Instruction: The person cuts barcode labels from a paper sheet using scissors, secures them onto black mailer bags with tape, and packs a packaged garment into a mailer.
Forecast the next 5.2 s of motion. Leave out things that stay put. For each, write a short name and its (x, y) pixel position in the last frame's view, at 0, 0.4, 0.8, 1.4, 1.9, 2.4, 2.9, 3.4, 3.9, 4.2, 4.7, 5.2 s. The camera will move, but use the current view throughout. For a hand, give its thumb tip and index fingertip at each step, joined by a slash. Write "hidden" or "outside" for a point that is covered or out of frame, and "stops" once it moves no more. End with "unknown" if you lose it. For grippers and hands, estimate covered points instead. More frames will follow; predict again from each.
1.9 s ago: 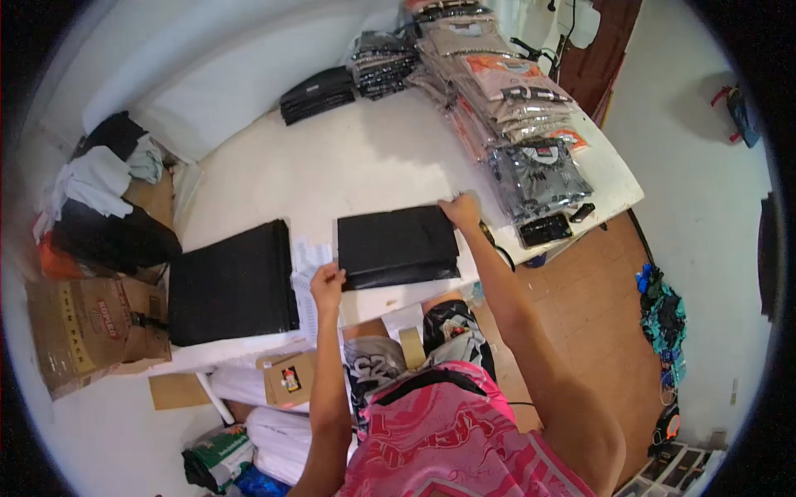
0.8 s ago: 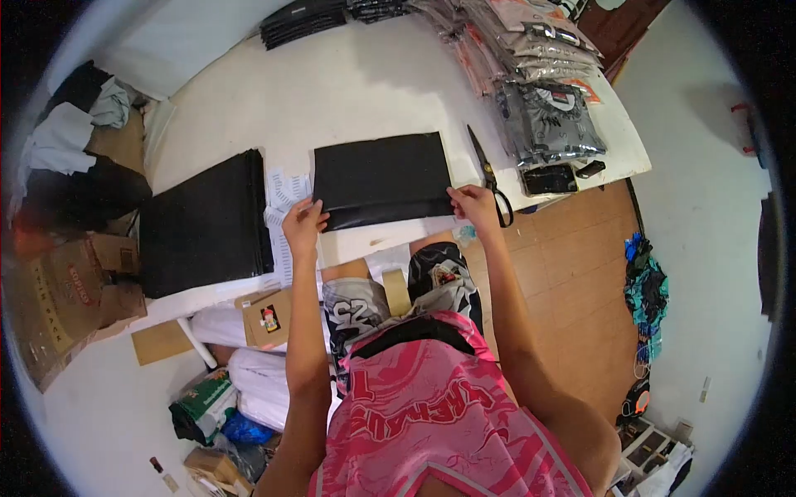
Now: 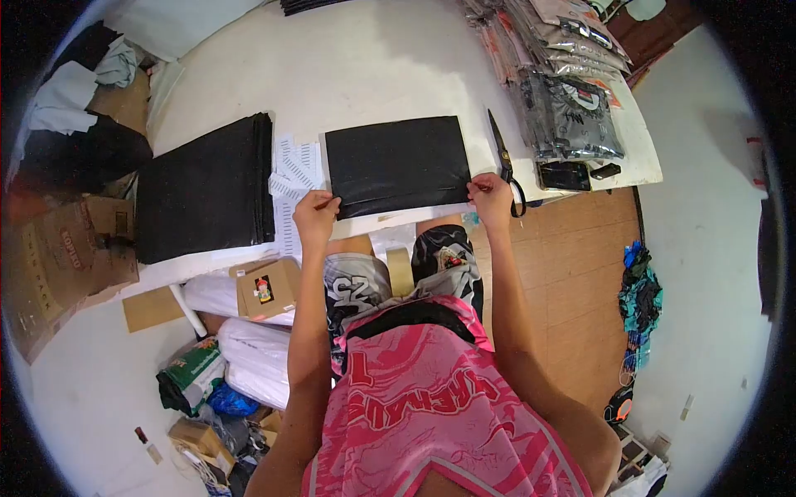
left hand: (336, 200)/(331, 198) (335, 200)/(331, 197) (334, 199)/(332, 194) (400, 159)/(387, 131) (394, 159)/(388, 132) (391, 160)/(386, 130) (390, 158)/(381, 129) (314, 176)/(307, 171) (332, 182)/(326, 180) (343, 160)/(338, 148) (372, 158)/(349, 134) (384, 172)/(371, 148)
right hand: (470, 184)/(474, 180) (471, 168)/(480, 157) (405, 167)/(425, 137) (409, 165)/(423, 136) (403, 154)/(405, 125) (401, 154)/(404, 127) (400, 154)/(412, 123) (476, 153)/(480, 150) (467, 162)/(471, 159) (438, 147)/(445, 127) (426, 145)/(445, 122) (415, 169)/(425, 146)

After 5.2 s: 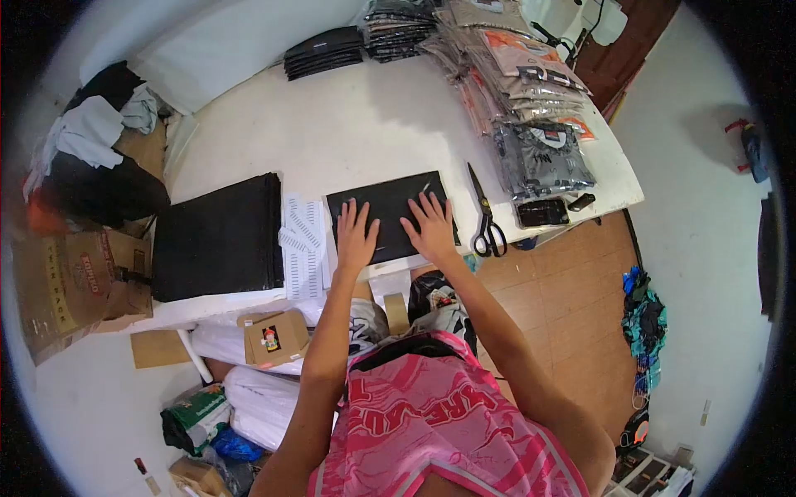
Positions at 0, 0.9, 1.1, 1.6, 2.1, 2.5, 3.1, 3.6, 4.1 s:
large black scissors: (484, 207) (489, 215) (483, 229) (400, 277) (399, 291) (402, 291) (431, 247) (434, 285) (431, 303)
strip of barcode labels: (302, 221) (302, 221) (302, 221) (302, 221) (301, 218) (294, 222) (376, 304) (347, 280) (348, 267)
left hand: (379, 226)/(366, 204) (325, 292)/(320, 288) (311, 260)/(306, 257) (301, 223)/(290, 202) (305, 231)/(290, 207) (298, 223)/(294, 222) (370, 322)/(365, 301) (361, 280)/(363, 271) (370, 269)/(368, 254)
right hand: (404, 221)/(412, 200) (484, 254)/(492, 238) (480, 266)/(481, 256) (404, 322)/(416, 319) (403, 336)/(415, 330) (407, 335)/(419, 332) (402, 300)/(416, 298) (417, 346)/(425, 335) (420, 369)/(427, 348)

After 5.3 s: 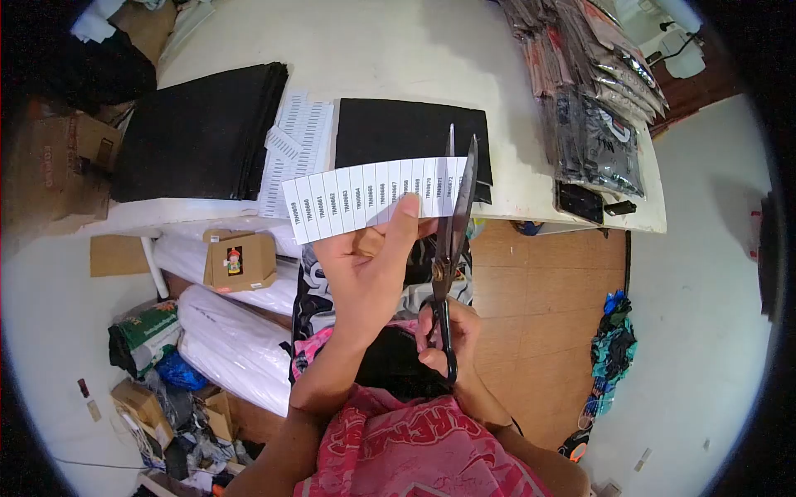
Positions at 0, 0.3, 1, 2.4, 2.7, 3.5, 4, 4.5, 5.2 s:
large black scissors: (443, 267) (440, 268) (441, 268) (404, 241) (399, 208) (525, 186) (527, 167) stops
strip of barcode labels: (376, 195) (370, 195) (366, 196) (328, 172) (339, 145) (288, 138) stops
small white barcode label: hidden hidden hidden hidden hidden (384, 159) (388, 162) (422, 162) (418, 166)
left hand: (407, 206)/(401, 181) (402, 205)/(398, 182) (402, 203)/(401, 185) (352, 177)/(353, 164) (356, 149)/(357, 145) (379, 167)/(368, 158) (382, 171)/(376, 165) (411, 160)/(409, 158) (378, 240)/(371, 238)
right hand: (414, 357)/(427, 328) (410, 358)/(425, 329) (409, 355)/(425, 332) (383, 314)/(405, 310) (385, 254)/(399, 273) (513, 218)/(520, 219) (499, 195)/(508, 180) (467, 232)/(476, 221) (398, 231)/(399, 228)

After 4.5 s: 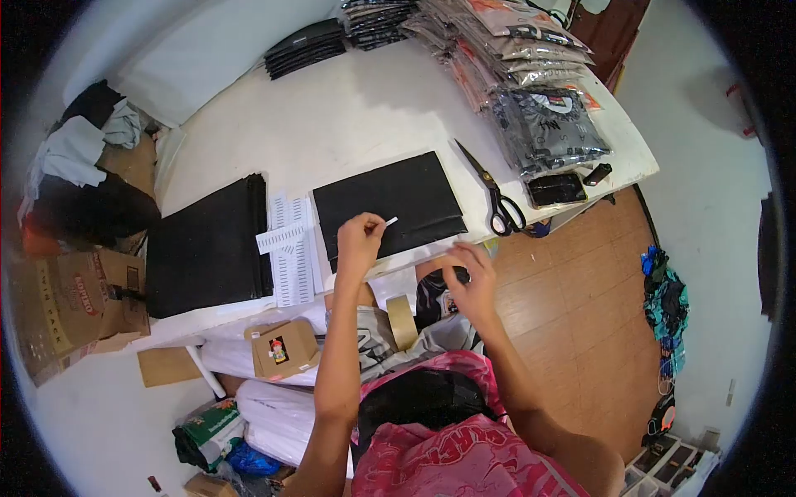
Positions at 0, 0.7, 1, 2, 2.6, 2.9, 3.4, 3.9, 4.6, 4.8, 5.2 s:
roll of clear tape: (402, 322) (402, 322) (402, 322) (403, 323) (407, 325) (403, 327) (396, 328) (397, 331) (414, 356) (406, 351) (408, 351)
left hand: (381, 224)/(379, 222) (376, 299)/(372, 299) (392, 337)/(387, 333) (400, 330)/(390, 328) (406, 334)/(401, 331) (402, 334)/(399, 330) (399, 326)/(387, 319) (393, 319)/(389, 313) (395, 338)/(394, 330) (377, 312)/(375, 308) (384, 291)/(381, 288)
right hand: (447, 266)/(452, 254) (399, 284)/(400, 281) (374, 283)/(382, 291) (378, 295)/(390, 295) (397, 299)/(393, 297) (401, 292)/(397, 291) (404, 306)/(393, 301) (417, 309)/(417, 252) (414, 371)/(396, 334) (407, 355)/(406, 322) (500, 217)/(506, 199)

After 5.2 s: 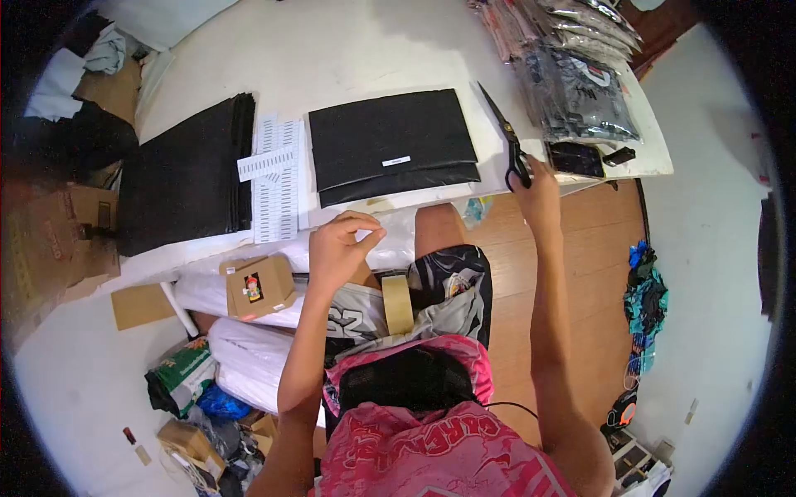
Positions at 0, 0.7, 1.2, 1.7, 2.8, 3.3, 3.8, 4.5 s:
large black scissors: (509, 133) (501, 284) (461, 258) (457, 261) (449, 260) (453, 261) (447, 268) (452, 275)
left hand: (380, 235)/(377, 231) (375, 237)/(377, 232) (382, 243)/(385, 236) (382, 243)/(385, 241) (369, 244)/(380, 239) (376, 282)/(381, 244) (378, 278)/(381, 244) (376, 274)/(378, 241)
right hand: (518, 174)/(527, 156) (500, 326)/(518, 300) (493, 302)/(495, 254) (491, 302)/(496, 252) (489, 292)/(490, 255) (491, 291)/(491, 258) (485, 305)/(493, 265) (492, 311)/(502, 271)

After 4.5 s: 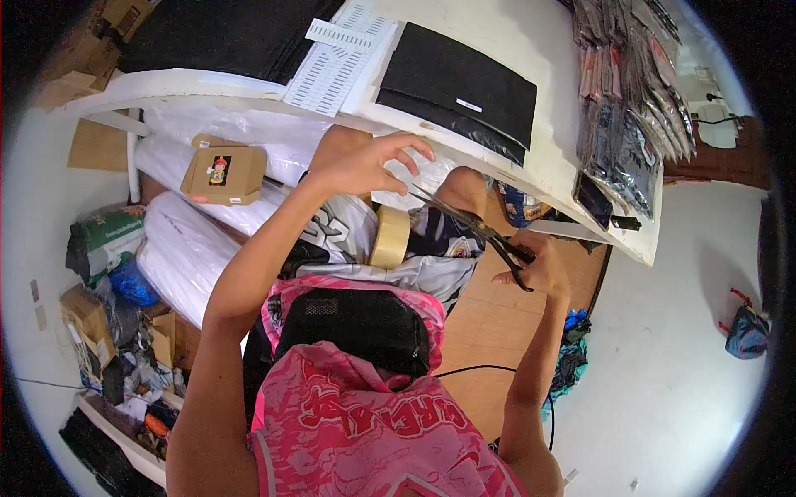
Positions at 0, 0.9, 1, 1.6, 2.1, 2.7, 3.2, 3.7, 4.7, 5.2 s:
large black scissors: (480, 230) (484, 226) (484, 225) (483, 225) (489, 227) (533, 229) (568, 162) (582, 163) stops
piece of clear tape: hidden hidden hidden hidden (434, 162) (426, 134) (427, 155) (459, 136) (511, 151) (506, 156)
left hand: (408, 192)/(432, 160) (411, 191)/(436, 157) (413, 191)/(437, 157) (412, 192)/(438, 160) (405, 191)/(436, 157) (403, 188)/(429, 135) (406, 196)/(431, 148) (418, 198)/(457, 141) (403, 184)/(410, 120) (398, 185)/(399, 126)
right hand: (493, 284)/(514, 252) (496, 275)/(513, 248) (497, 275)/(514, 248) (494, 276)/(516, 252) (498, 275)/(519, 258) (518, 273)/(535, 274) (553, 188)/(570, 183) (477, 143)/(472, 129) (525, 180)/(526, 157) (509, 194)/(520, 166)

